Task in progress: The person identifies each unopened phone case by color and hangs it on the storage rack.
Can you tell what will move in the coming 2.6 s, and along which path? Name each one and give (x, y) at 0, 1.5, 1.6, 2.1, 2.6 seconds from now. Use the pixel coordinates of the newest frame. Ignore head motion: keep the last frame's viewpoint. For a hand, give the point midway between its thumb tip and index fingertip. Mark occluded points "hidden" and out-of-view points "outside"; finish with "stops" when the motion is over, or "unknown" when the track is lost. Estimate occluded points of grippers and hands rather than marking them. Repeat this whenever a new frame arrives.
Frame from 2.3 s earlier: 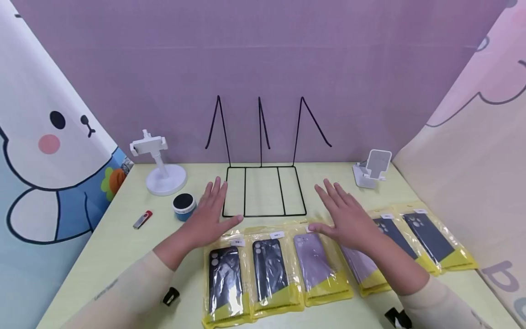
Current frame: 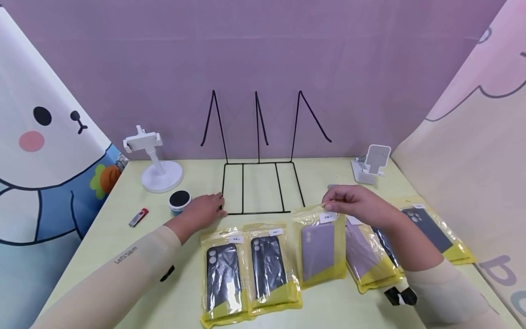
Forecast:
purple phone case in yellow pouch: (319, 247) (324, 172) (322, 171) (319, 164) (312, 155)
right hand: (325, 208) (342, 143) (339, 143) (333, 136) (323, 126)

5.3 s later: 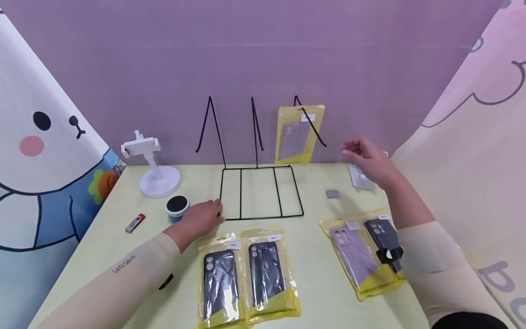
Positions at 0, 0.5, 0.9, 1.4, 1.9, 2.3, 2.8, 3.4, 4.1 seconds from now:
purple phone case in yellow pouch: (355, 255) (355, 255) (355, 255) (351, 252) (346, 244) (341, 234) (331, 202) (327, 190) (318, 173)
right hand: (342, 149) (336, 204) (336, 220) (343, 219) (340, 206) (346, 199) (344, 183) (341, 158) (327, 141)

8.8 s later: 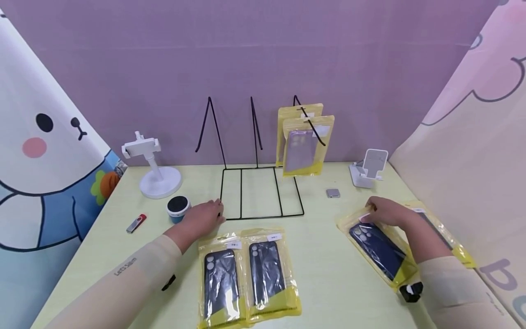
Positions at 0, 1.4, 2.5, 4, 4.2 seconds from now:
dark blue phone case in yellow pouch: (379, 249) (327, 219) (285, 191) (264, 155) (264, 152)
right hand: (362, 216) (317, 189) (284, 157) (273, 126) (274, 121)

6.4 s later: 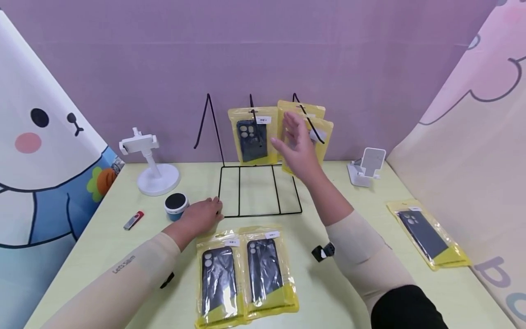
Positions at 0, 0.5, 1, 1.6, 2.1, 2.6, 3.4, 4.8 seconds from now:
dark blue phone case in yellow pouch: (424, 234) (424, 234) (424, 234) (424, 234) (424, 234) (422, 237) hidden (361, 215)
right hand: (278, 124) (296, 164) (345, 179) (391, 189) (403, 204) (406, 207) unknown

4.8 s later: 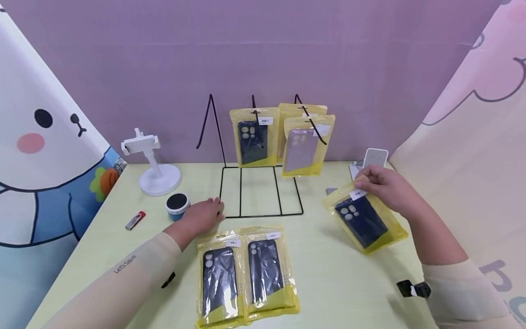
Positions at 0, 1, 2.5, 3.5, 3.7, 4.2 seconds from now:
dark blue phone case in yellow pouch: (363, 218) (304, 195) (267, 169) (268, 166) (266, 159) (265, 157)
right hand: (355, 184) (315, 169) (275, 136) (274, 130) (272, 128) (272, 125)

